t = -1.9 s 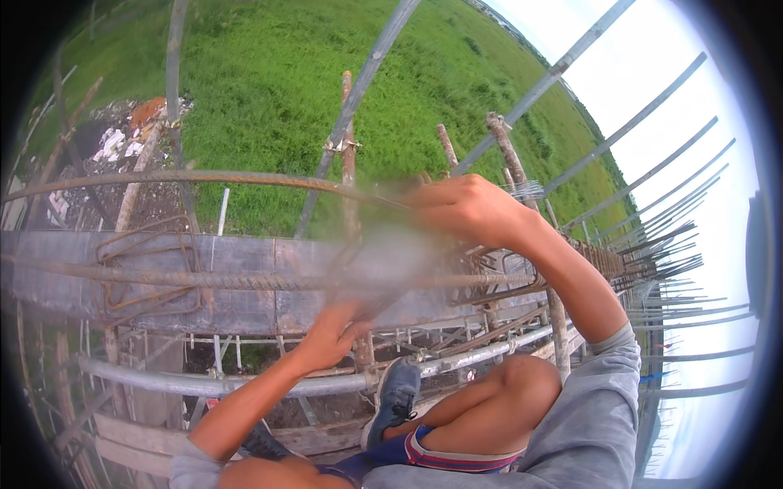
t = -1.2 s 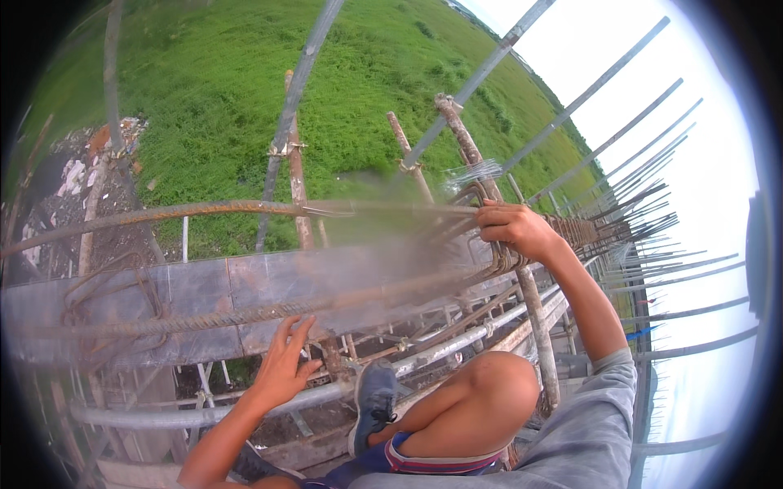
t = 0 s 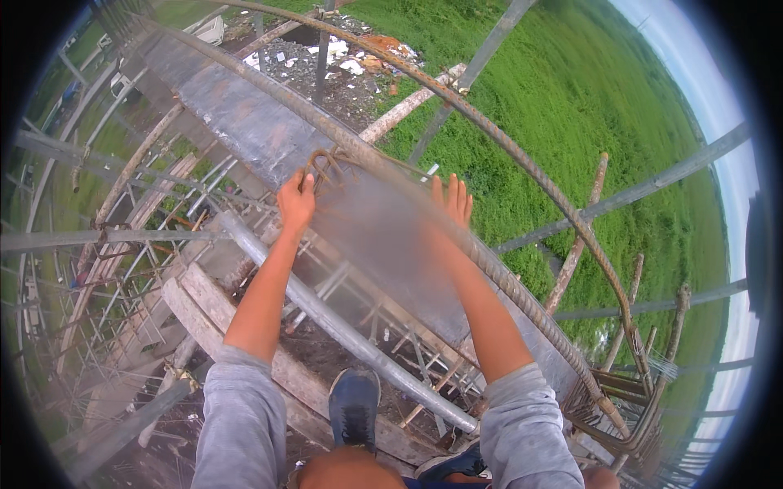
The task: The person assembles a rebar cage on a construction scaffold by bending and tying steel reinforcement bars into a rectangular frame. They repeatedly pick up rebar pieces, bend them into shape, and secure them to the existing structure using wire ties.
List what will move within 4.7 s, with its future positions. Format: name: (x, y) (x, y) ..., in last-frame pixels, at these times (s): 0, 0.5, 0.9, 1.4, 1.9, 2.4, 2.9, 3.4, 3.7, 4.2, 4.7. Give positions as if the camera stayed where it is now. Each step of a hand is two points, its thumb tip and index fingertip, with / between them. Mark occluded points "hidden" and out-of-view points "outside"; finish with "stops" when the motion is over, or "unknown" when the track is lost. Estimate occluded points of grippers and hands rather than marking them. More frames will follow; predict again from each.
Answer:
rectangular rusty rebar stirrup: (373, 202) (395, 208) (474, 232) (362, 280) (263, 332) (314, 343) (358, 334) (376, 336) (379, 335) (378, 331) (401, 313)
long ribbed steel rebar: (422, 205) (422, 205) (422, 205) (422, 205) (422, 205) (422, 205) (422, 205) (422, 205) (438, 199) (436, 205) (443, 207)
left hand: (307, 177)/(300, 169) (318, 161)/(314, 154) (307, 167)/(301, 158) (340, 329)/(321, 307) (253, 371)/(274, 348) (240, 407)/(243, 360) (281, 389)/(283, 353) (303, 399)/(307, 363) (306, 398)/(315, 365) (307, 402)/(314, 369) (322, 390)/(330, 350)
right hand: (427, 211)/(438, 180) (450, 190)/(458, 194) (521, 249)/(514, 261) (427, 333)/(410, 342) (361, 325)/(364, 288) (400, 270)/(382, 296) (431, 284)/(426, 287) (433, 313)/(446, 296) (405, 364)/(423, 315) (355, 337)/(404, 306) (553, 196)/(560, 179)

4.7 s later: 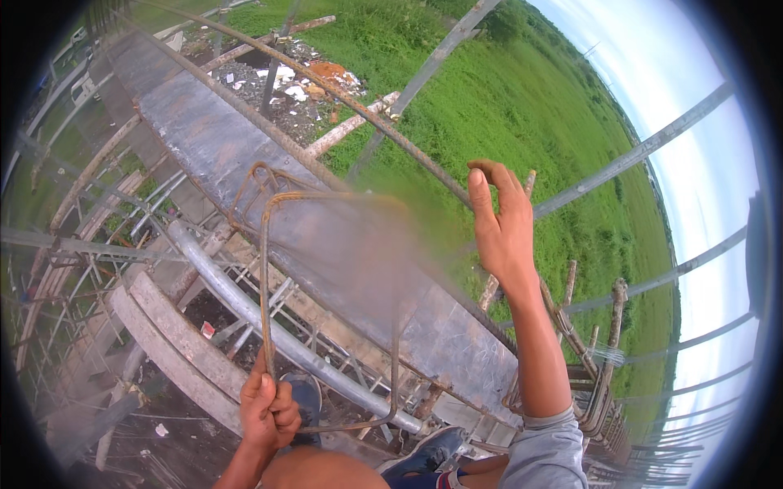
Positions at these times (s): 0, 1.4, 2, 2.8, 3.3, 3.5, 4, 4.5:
rectangular rusty rebar stirrup: (332, 308) (353, 269) (354, 272) (356, 261) (386, 198) (352, 161) (462, 246) (493, 278)
long ribbed steel rebar: (361, 205) (374, 217) (362, 209) (372, 224) stops
left hand: (263, 375)/(269, 341) (272, 326)/(291, 294) (269, 334)/(287, 310) (263, 303)/(282, 284) (318, 187)/(329, 197) (361, 177)/(341, 181) (489, 147)/(490, 160) (257, 173)/(254, 174)
right hand: (450, 189)/(464, 179) (398, 229)/(398, 205) (384, 215)/(405, 212) (466, 172)/(450, 217) (469, 175)/(454, 195) (480, 165)/(484, 165) (410, 236)/(418, 228) (551, 235)/(536, 263)

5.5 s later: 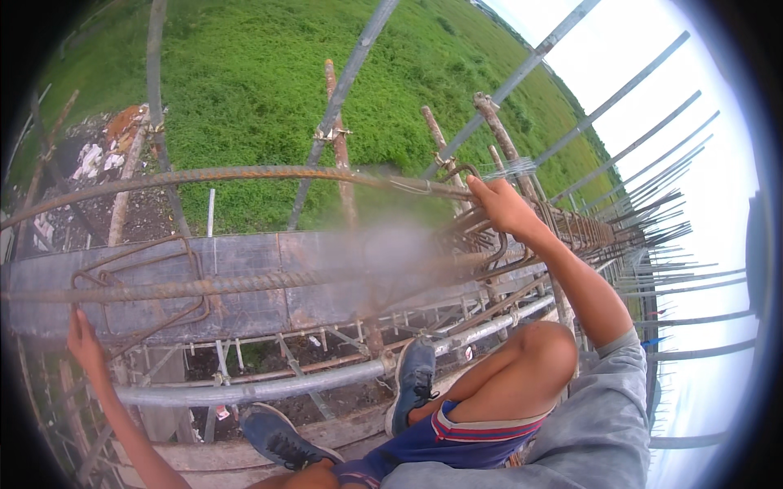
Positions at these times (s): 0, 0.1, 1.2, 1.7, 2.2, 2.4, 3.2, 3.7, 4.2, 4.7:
rectangular rusty rebar stirrup: (471, 226) (466, 226) (425, 248) stops
rectangular rusty rebar stirrup: (141, 297) (140, 301) (169, 415) (177, 405) (195, 387) (199, 381) (204, 371) (194, 348) (180, 356) (165, 340)
long ribbed steel rebar: (275, 280) (275, 280) (275, 280) (275, 280) (275, 280) (152, 249) (129, 259) (116, 268) (111, 289) (111, 289)
left hand: (79, 313)/(75, 306) (81, 317)/(74, 306) outside/(167, 460) (202, 483)/(204, 467) (209, 480)/(212, 468) (213, 472)/(218, 461) (215, 465)/(223, 458) (204, 459)/(215, 451) (191, 469)/(199, 458) (166, 453)/(177, 441)
right hand: (468, 176)/(482, 213) (469, 185)/(486, 217) (133, 317)/(153, 329) (168, 376)/(139, 361) (150, 413)/(147, 379) (146, 392)/(155, 366) (154, 399)/(144, 350) (160, 396)/(144, 351) (166, 164)/(222, 197) (159, 174)/(221, 200)

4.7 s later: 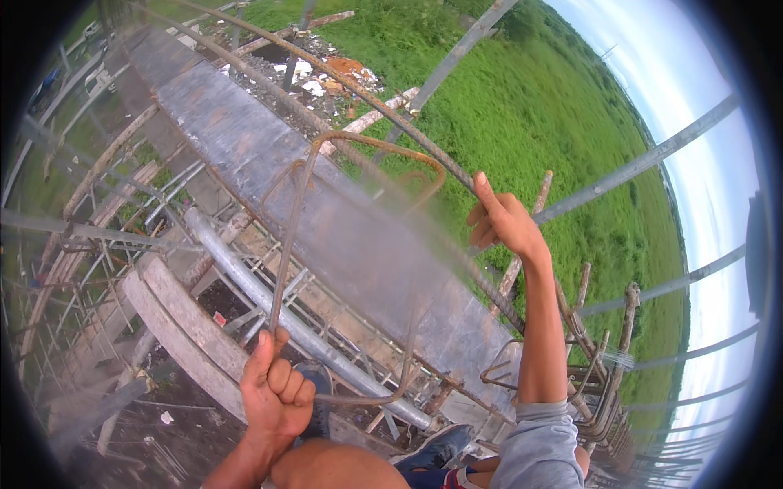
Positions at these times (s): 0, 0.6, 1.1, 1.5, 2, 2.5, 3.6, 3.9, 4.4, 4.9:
rectangular rusty rebar stirrup: (357, 269) (369, 212) (352, 207) (363, 188) (402, 138) (375, 139) (549, 307) (561, 341) (545, 328) (545, 328)
rectangular rusty rebar stirrup: (288, 196) (288, 196) (288, 196) (288, 196) (288, 196) (288, 196) (288, 196) (288, 196) (259, 196) (253, 250)
left hand: (255, 335)/(281, 338) (273, 223)/(296, 228) (219, 223)/(268, 213) (266, 181)/(232, 171) (340, 135)/(289, 143) (329, 123)/(304, 170) (299, 131)/(307, 185) (256, 203)/(245, 194) (259, 203)/(248, 199) (252, 208)/(242, 227)
right hand: (479, 176)/(477, 226) (481, 170)/(480, 220) (482, 173)/(478, 222) (489, 165)/(480, 225) (483, 170)/(476, 227) (484, 170)/(479, 225) (571, 252)/(575, 280) (592, 285)/(592, 301) (554, 271)/(559, 246) (372, 213)/(375, 149)

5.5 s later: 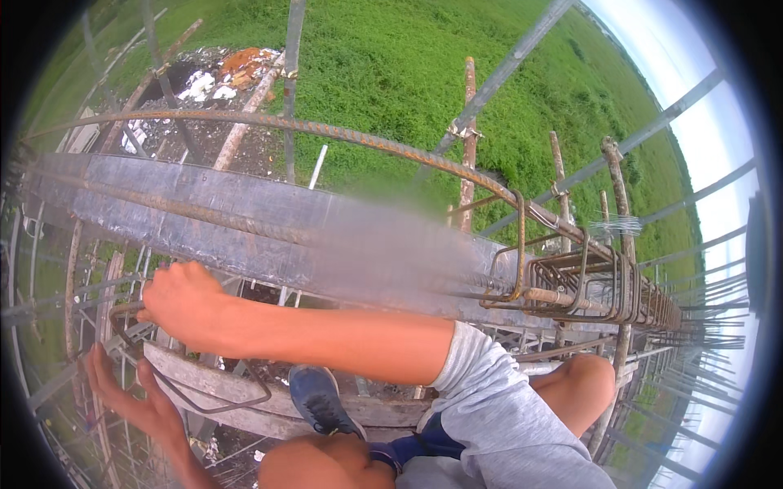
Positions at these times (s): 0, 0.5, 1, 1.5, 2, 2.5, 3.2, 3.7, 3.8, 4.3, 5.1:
rectangular rusty rebar stirrup: (495, 247) (495, 247) (495, 247) (499, 246) (380, 192) (264, 176) (264, 176) (264, 176) (264, 176) (264, 176) (276, 185)
rectangular rusty rebar stirrup: (190, 357) (231, 345) (244, 343) (237, 350) (244, 356) (309, 346) (347, 265) (344, 266) (347, 255) (360, 215) (398, 221)
left hand: (148, 363)/(112, 343) (210, 424)/(199, 410) (187, 419)/(193, 405) (197, 417)/(202, 406) (210, 421)/(214, 411) (230, 407)/(251, 398) (258, 333)/(285, 323) (248, 322)/(279, 312) (252, 296)/(285, 287) (283, 256)/(314, 292) (271, 146)/(255, 131)
right hand: (154, 321)/(176, 304) (219, 259)/(243, 290) (229, 296)/(241, 263) (508, 238)/(539, 253) (361, 156)/(374, 201) (296, 195)/(333, 234) (411, 147)/(411, 127) (417, 137)/(401, 150) (414, 136)/(405, 140) (455, 93)/(433, 121) (475, 83)/(428, 109)

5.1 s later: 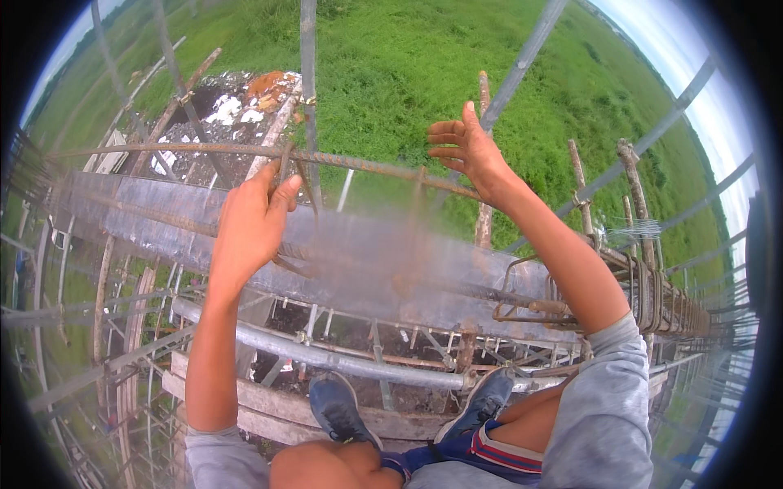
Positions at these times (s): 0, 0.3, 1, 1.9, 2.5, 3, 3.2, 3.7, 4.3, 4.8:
rectangular rusty rebar stirrup: (291, 208) (276, 205) (323, 220) (323, 220) (323, 220) (323, 220) (323, 220) (323, 220) (323, 220) (327, 228)
rectangular rusty rebar stirrup: (412, 238) (412, 238) (412, 238) (412, 238) (423, 253) (496, 269) (493, 269) (496, 278) (563, 288) (538, 280)
left hand: (282, 175)/(269, 161) (284, 188)/(276, 166) (562, 202)/(558, 173) (609, 222)/(599, 199) (475, 201)/(439, 225) (560, 211)/(544, 240) (566, 211)/(550, 235) (562, 211)/(553, 230) (577, 169)/(545, 151) (302, 163)/(294, 188)
right hand: (469, 100)/(431, 130) (482, 158)/(470, 161) (497, 317)/(472, 321) (524, 325)/(520, 323) (458, 303)/(431, 305) (493, 293)/(467, 294) (457, 323)/(438, 320) (454, 337)/(456, 356) (524, 324)/(520, 340) (523, 326)/(525, 322)

